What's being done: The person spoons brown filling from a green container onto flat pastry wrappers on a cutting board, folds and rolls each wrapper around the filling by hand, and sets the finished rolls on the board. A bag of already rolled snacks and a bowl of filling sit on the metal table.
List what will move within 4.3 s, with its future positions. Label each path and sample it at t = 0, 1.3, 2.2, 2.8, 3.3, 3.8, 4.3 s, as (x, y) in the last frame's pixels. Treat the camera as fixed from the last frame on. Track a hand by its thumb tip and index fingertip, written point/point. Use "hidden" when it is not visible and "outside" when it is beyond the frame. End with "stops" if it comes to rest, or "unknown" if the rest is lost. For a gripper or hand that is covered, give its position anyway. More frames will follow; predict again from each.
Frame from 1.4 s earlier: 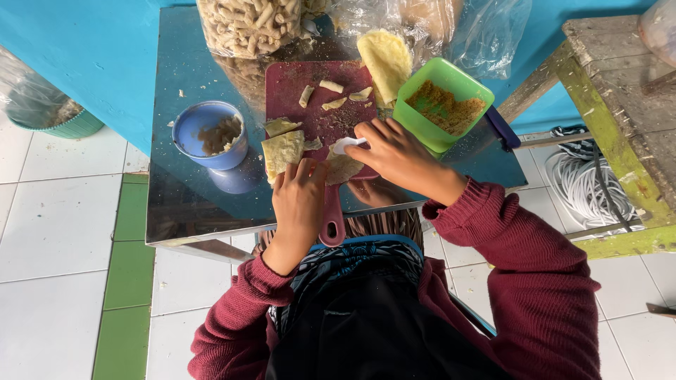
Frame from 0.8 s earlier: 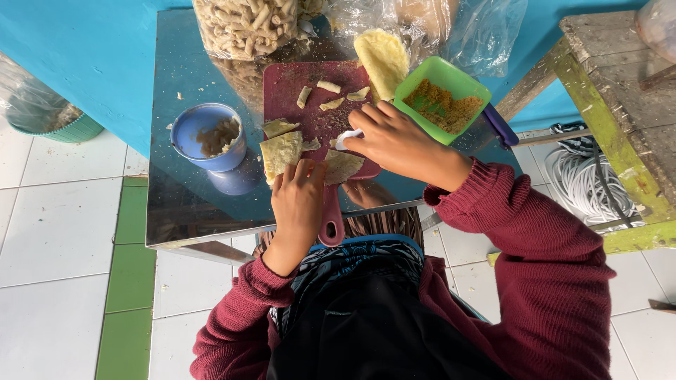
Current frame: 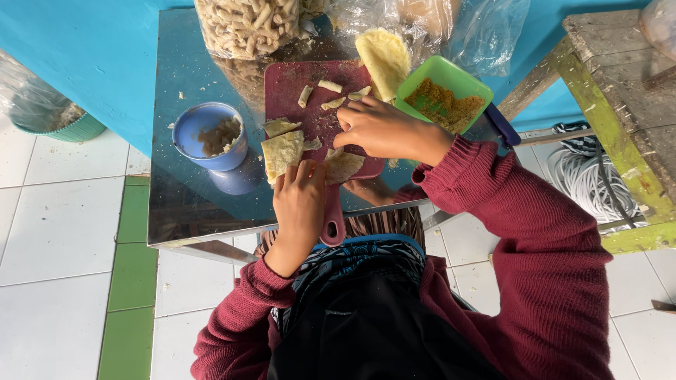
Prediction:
white plastic spoon: hidden (346, 146) (342, 141) (363, 126) stops
right hand: (356, 139)/(336, 147) (362, 175)/(342, 153) (353, 180)/(345, 139) (367, 138)/(371, 135) (426, 118)/(418, 119) (438, 129)/(426, 126) (443, 125)/(436, 125)

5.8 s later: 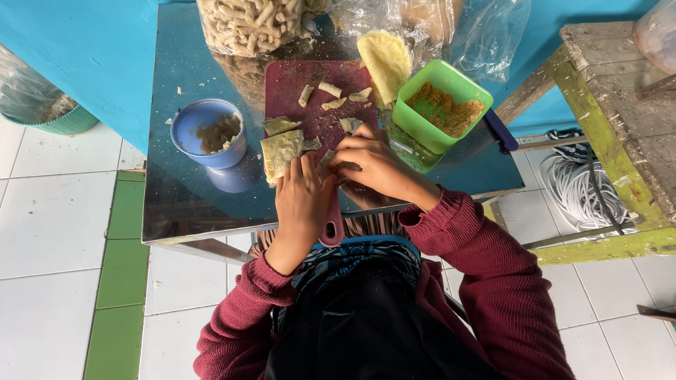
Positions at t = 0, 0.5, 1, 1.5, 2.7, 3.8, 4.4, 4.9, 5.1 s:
left hand: (336, 178)/(314, 157) (332, 179)/(311, 159) (330, 178)/(311, 160) (318, 171)/(311, 162) (330, 172)/(323, 159) (325, 168)/(317, 164) (328, 166)/(321, 162) (319, 177)/(325, 167) (327, 173)/(323, 169)
right hand: (340, 175)/(334, 167) (339, 167)/(338, 163) (333, 169)/(337, 163) (332, 167)/(336, 162) (341, 169)/(339, 164) (336, 188)/(336, 169) (337, 168)/(339, 162) (344, 178)/(340, 168) (336, 178)/(337, 167)

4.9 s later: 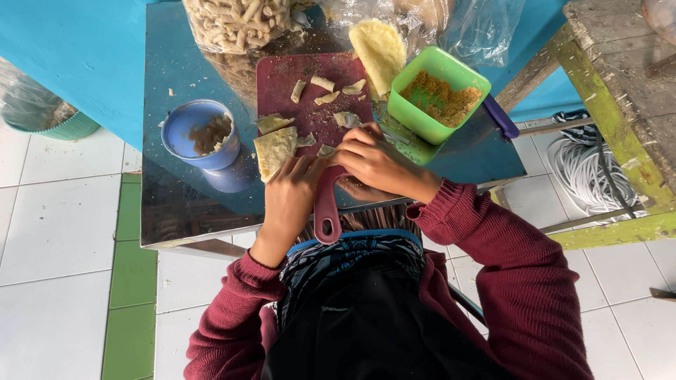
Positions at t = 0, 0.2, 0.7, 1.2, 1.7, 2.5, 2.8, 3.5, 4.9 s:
small pastry wrapper: (327, 154) (327, 152) (324, 153) (325, 151) (322, 151) (323, 163) (323, 167) (329, 136) (335, 95)
left hand: (318, 172)/(323, 162) (326, 168)/(321, 165) (322, 158)/(316, 151) (320, 160)/(318, 153) (317, 158)/(313, 155) (318, 189)/(321, 163) (300, 186)/(299, 162) (287, 181)/(288, 164) (284, 177)/(281, 178)
right hand: (344, 172)/(339, 162) (336, 172)/(336, 162) (332, 156)/(335, 151) (335, 166)/(336, 157) (337, 172)/(330, 156) (341, 177)/(336, 165) (351, 210)/(332, 177) (341, 153)/(335, 147) (327, 189)/(307, 174)

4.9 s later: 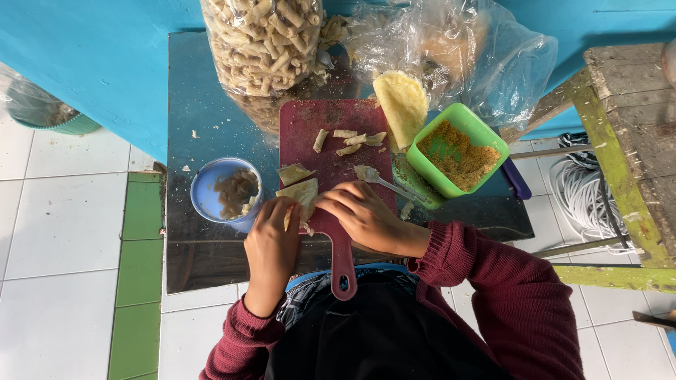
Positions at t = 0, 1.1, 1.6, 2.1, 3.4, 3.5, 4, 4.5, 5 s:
thin pale pastry wrapper: hidden hidden (300, 193) (278, 181) (357, 183) (359, 181) (376, 173) (357, 200) (349, 186)
torn pastry scrap: hidden hidden hidden hidden (329, 189) (329, 190) (304, 198) (300, 152) (300, 152)
left hand: (296, 206)/(293, 205) (285, 206)/(279, 199) (282, 203)/(283, 190) (266, 178)/(271, 166) (310, 200)/(323, 190) (309, 202)/(320, 191) (296, 202)/(305, 188) (348, 203)/(353, 166) (338, 192)/(347, 182)
right hand: (337, 215)/(319, 202) (324, 225)/(310, 212) (325, 225)/(308, 211) (323, 222)/(308, 211) (373, 179)/(369, 175) (376, 177)/(372, 172) (385, 169)/(382, 165) (368, 194)/(359, 188) (352, 204)/(350, 189)

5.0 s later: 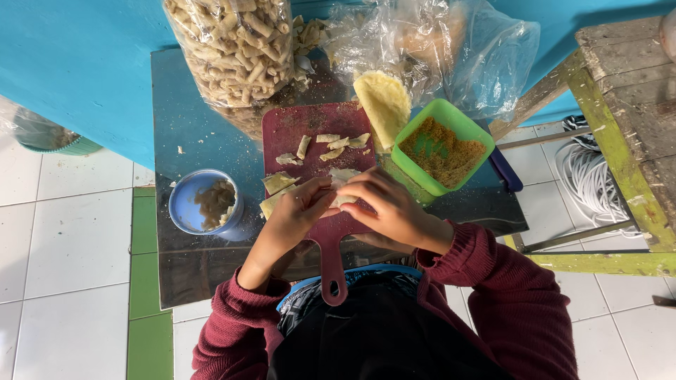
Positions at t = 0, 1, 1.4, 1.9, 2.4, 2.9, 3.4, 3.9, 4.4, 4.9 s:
thin pale pastry wrapper: (342, 189) (336, 184) (339, 183) (298, 177) (317, 180) (320, 180) (324, 181) (337, 197) (344, 202) (346, 200)
thin torn pastry scrap: hidden hidden hidden (378, 152) (372, 139) (365, 124) stops
left hand: (332, 196)/(341, 184) (326, 192)/(332, 176) (325, 188)/(330, 176) (282, 175)/(297, 169) (303, 179)/(315, 173) (306, 180)/(316, 173) (307, 186)/(312, 172) (325, 201)/(335, 182) (330, 227)/(338, 207) (338, 228)/(342, 208)
right hand: (345, 207)/(341, 192) (348, 195)/(346, 189) (354, 177)/(353, 174) (384, 148)/(378, 147) (356, 150)/(355, 140) (342, 177)/(347, 174) (396, 107)/(404, 108) (350, 191)/(347, 181) (372, 184)/(371, 175) (369, 183)/(361, 174)

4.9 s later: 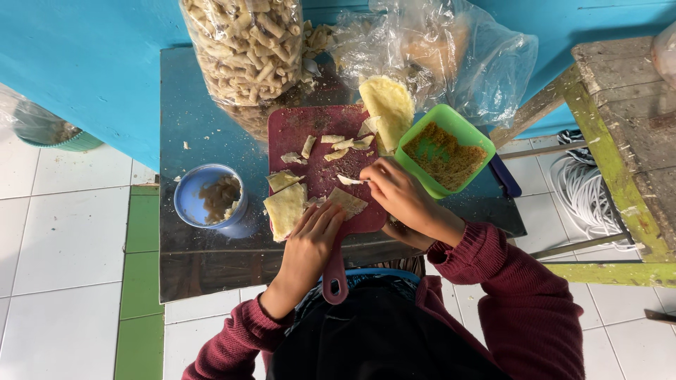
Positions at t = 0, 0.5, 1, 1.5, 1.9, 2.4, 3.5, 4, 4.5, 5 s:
white plastic spoon: (357, 180) (351, 189) (353, 183) (354, 175) (352, 188) (365, 163) (374, 176) stops
left hand: (337, 231)/(342, 211) (336, 234)/(343, 212) (339, 235)/(346, 213) (339, 233)/(345, 211) (338, 232)/(346, 210) (339, 232)/(345, 210) (324, 226)/(324, 205) (321, 211)/(312, 210) (326, 209)/(314, 212) (334, 212)/(316, 210)
right hand: (369, 187)/(362, 177) (362, 198)/(344, 190) (369, 196)/(348, 184) (366, 189)/(349, 179) (364, 201)/(347, 190) (379, 181)/(367, 166) (433, 175)/(435, 172) (409, 155)/(413, 152) (344, 212)/(340, 204) (343, 205)/(343, 200)

